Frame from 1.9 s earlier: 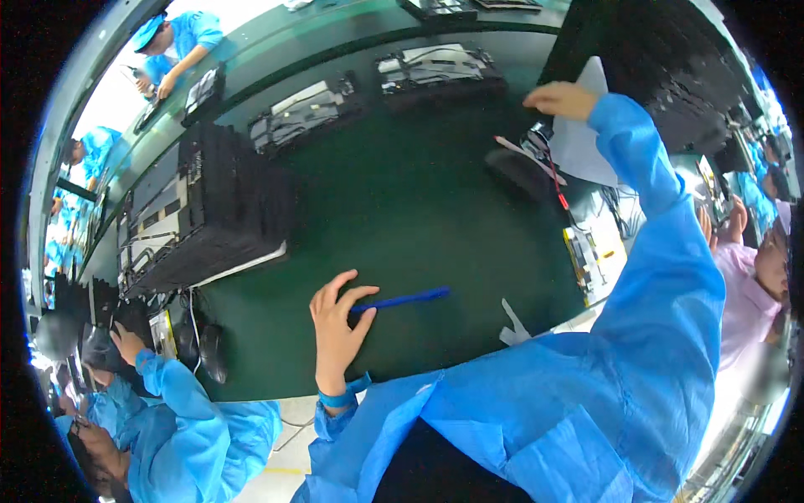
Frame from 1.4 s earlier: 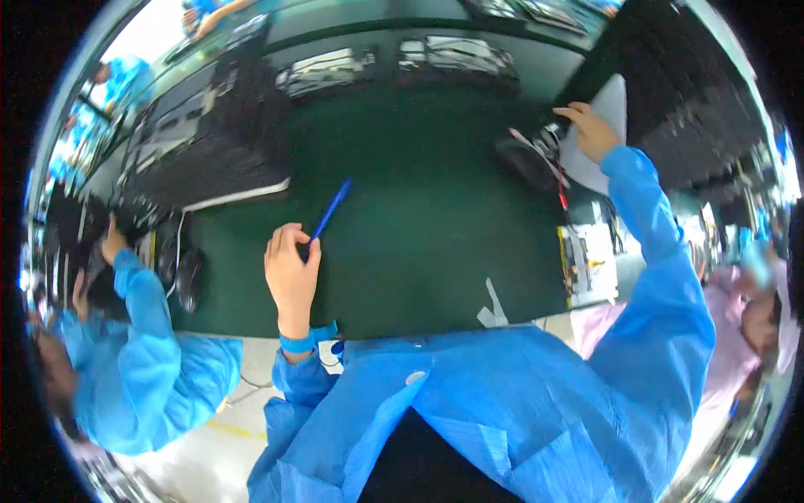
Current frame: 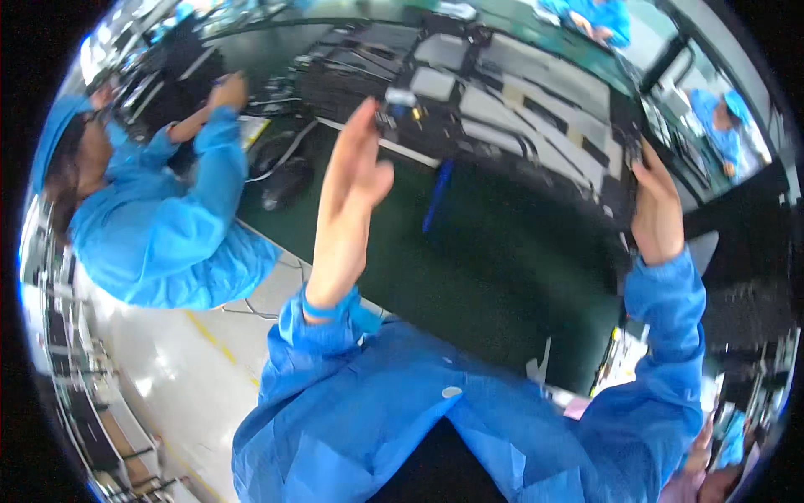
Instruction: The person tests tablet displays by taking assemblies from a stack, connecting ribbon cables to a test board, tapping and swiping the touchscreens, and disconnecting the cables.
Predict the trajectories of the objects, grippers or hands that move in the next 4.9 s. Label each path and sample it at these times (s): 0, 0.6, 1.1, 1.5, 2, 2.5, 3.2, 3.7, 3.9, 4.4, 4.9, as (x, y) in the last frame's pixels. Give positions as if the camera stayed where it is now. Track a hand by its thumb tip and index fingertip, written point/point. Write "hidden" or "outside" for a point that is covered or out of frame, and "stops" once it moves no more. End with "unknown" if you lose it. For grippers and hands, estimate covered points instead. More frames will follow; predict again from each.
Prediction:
tablet display assembly: (515, 111) (519, 300) (516, 308) (525, 301) (520, 306) (504, 301) (508, 277) (550, 343) (535, 311) (511, 300) (537, 325)
clear protective film: hidden hidden hidden hidden hidden hidden hidden (523, 338) (515, 308) (492, 298) (501, 318)
left hand: (389, 162)/(371, 104) (379, 294)/(388, 217) (318, 476)/(548, 210) (529, 314)/(540, 278) (520, 266)/(522, 233) (460, 238)/(458, 224) (489, 180)/(492, 185) (524, 380)/(544, 394) (461, 290)/(491, 291) (434, 251)/(463, 230) (530, 291)/(550, 262)
right hand: (633, 160)/(622, 133) (581, 347)/(605, 311) (550, 337)/(563, 306) (548, 334)/(554, 307) (567, 340)/(569, 327) (579, 343)/(582, 331) (581, 424)/(580, 387) (633, 356)/(623, 333) (613, 337)/(609, 324) (572, 344)/(597, 324) (609, 362)/(623, 347)

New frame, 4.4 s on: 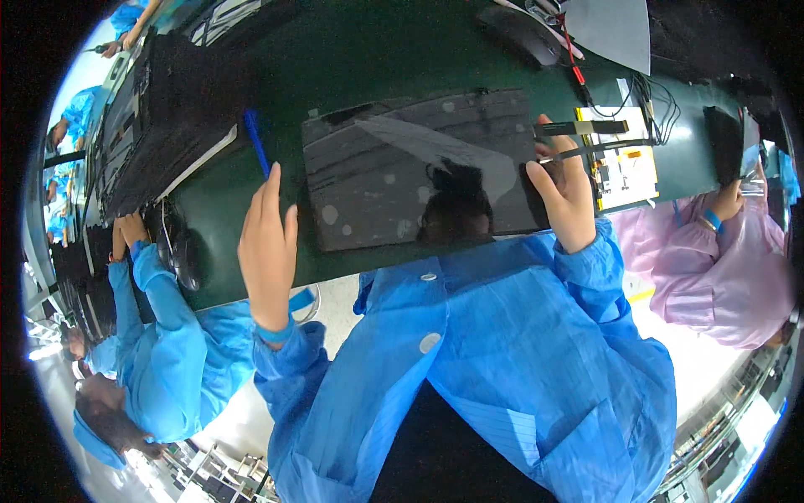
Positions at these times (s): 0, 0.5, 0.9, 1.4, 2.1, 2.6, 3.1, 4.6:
tablet display assembly: (421, 172) (456, 184) (440, 187) (447, 183) stops
clear protective film: (421, 172) (448, 186) (440, 184) stops
left hand: (298, 211)/(298, 171) (391, 173)/(383, 124) (542, 145)/(551, 103) (600, 152)/(588, 148) (566, 150)/(560, 152) (580, 149)/(570, 152) (581, 146)/(571, 149) (578, 190)/(581, 183)
right hand: (529, 166)/(544, 122) (591, 163)/(596, 133) (622, 164)/(617, 153) (620, 175)/(632, 141) (609, 166)/(613, 142) (605, 167)/(605, 153) (597, 171)/(594, 155) (634, 190)/(637, 184)

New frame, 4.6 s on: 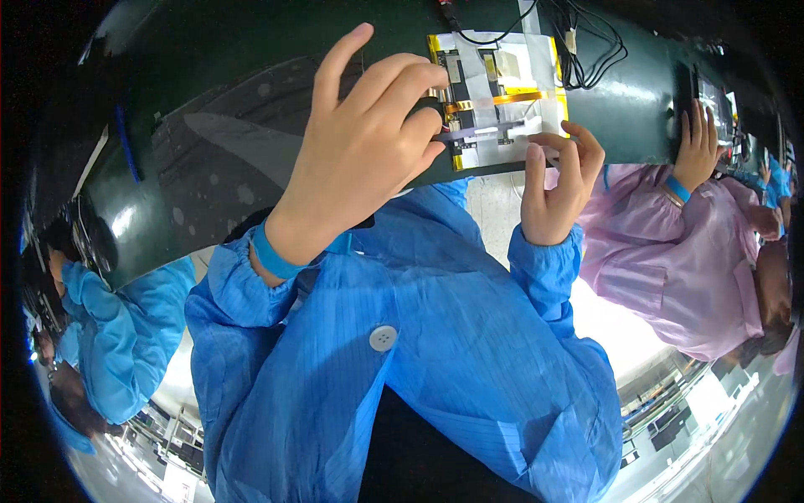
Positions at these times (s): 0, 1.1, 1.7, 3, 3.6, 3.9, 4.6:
left hand: (426, 146)/(422, 137) (471, 116)/(482, 102) (446, 106)/(438, 98) (434, 108)/(432, 98) (440, 116)/(449, 85) (409, 197)/(422, 136) (380, 219)/(393, 168)
right hand: (533, 147)/(540, 138) (506, 91)/(506, 98) (504, 98)/(506, 89) (474, 130)/(465, 108) (490, 125)/(476, 103) (535, 80)/(511, 57) (535, 84)/(508, 48)

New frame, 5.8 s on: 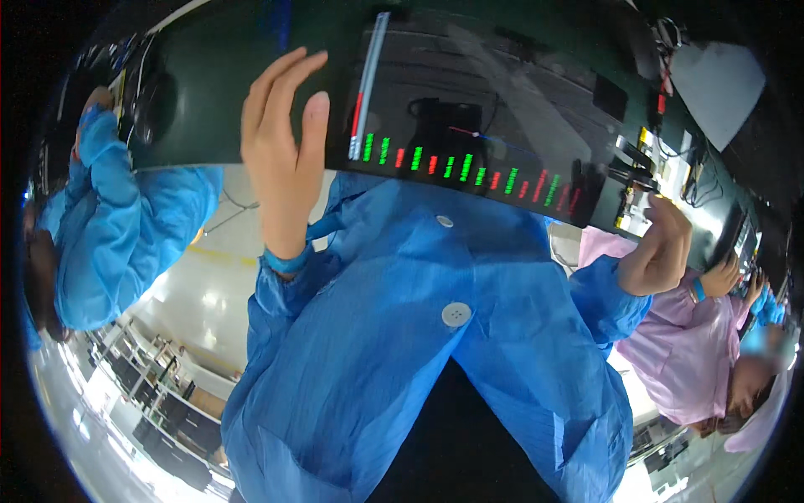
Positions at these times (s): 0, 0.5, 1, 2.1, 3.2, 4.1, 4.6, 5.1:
clear protective film: (484, 119) (484, 119) (484, 119) (488, 114) (454, 241) (563, 168) (597, 167) (560, 161)
left hand: (327, 99)/(329, 65) (400, 148)/(370, 58) (368, 32)/(360, 0) (318, 25)/(372, 4) (368, 30)/(379, 3) (367, 66)/(363, 33) (275, 113)/(333, 38) (305, 71)/(353, 36)
right hand: (661, 219)/(655, 199) (570, 218)/(564, 205) (589, 217)/(586, 196) (559, 213)/(570, 209) (496, 299)/(466, 294) (638, 176)/(626, 172) (650, 204)/(643, 206) (632, 159)/(629, 154)

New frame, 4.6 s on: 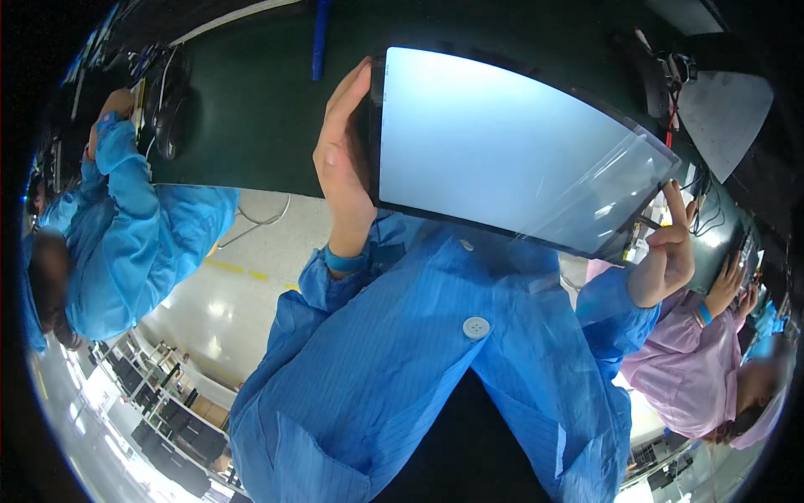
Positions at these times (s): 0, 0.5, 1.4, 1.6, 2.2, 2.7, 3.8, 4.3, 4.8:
tablet display assembly: (515, 151) (498, 150) (503, 155) (503, 155) (503, 155) (503, 155) (537, 161) (546, 179) (548, 180)
clear protective film: (609, 201) (575, 196) (530, 200) (517, 166) (486, 130) (533, 135) (542, 162) (549, 179) (549, 178)
gray USB cable: hidden hidden hidden hidden hidden hidden hidden (660, 297) (640, 212)
left hand: (320, 150)/(372, 75) (347, 108)/(390, 72) (434, 202)/(460, 185) (393, 90)/(388, 41) (440, 106)/(428, 53) (494, 188)/(522, 153) (615, 128)/(621, 82) (627, 144)/(616, 126) (623, 145)/(615, 126)
right hand: (657, 239)/(651, 241) (643, 197)/(640, 192) (614, 179)/(622, 147) (626, 187)/(621, 161) (643, 94)/(612, 76) (736, 258)/(712, 197) (576, 252)/(563, 236) (673, 312)/(651, 285) (643, 229)/(626, 217)

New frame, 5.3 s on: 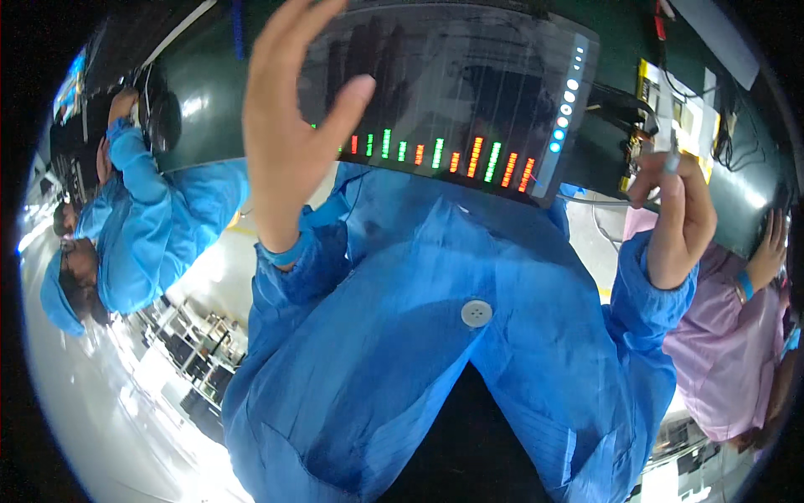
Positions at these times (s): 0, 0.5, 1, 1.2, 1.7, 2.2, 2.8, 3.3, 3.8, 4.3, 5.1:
tablet display assembly: (446, 94) (434, 105) (444, 94) (435, 91) (429, 87) (432, 91) (427, 80) (418, 77) (475, 71) (426, 89) (421, 88)
clear protective film: (440, 94) (429, 106) (438, 93) (432, 90) (426, 85) (428, 89) (418, 80) (409, 72) (470, 68) (423, 89) (419, 87)
gray USB cable: (671, 161) (669, 164) (605, 134) (593, 133) (584, 131) (581, 135) (579, 132) (556, 137) (598, 142) (585, 133) (577, 130)
left hand: (382, 65)/outside (375, 157)/(341, 72) (343, 122)/(282, 52) (309, 85)/(275, 33) (277, 59)/(284, 23) (311, 63)/(274, 19) (578, 83)/(584, 29) (553, 77)/(569, 14) (450, 5)/outside (288, 74)/(287, 34) (290, 75)/(288, 24)
right hand: (667, 171)/(645, 153) (664, 175)/(656, 158) (611, 152)/(623, 149) (600, 148)/(613, 145) (595, 147)/(603, 137) (589, 151)/(599, 138) (587, 147)/(603, 136) (575, 156)/(579, 137) (608, 168)/(617, 151) (597, 152)/(605, 143) (591, 144)/(594, 127)

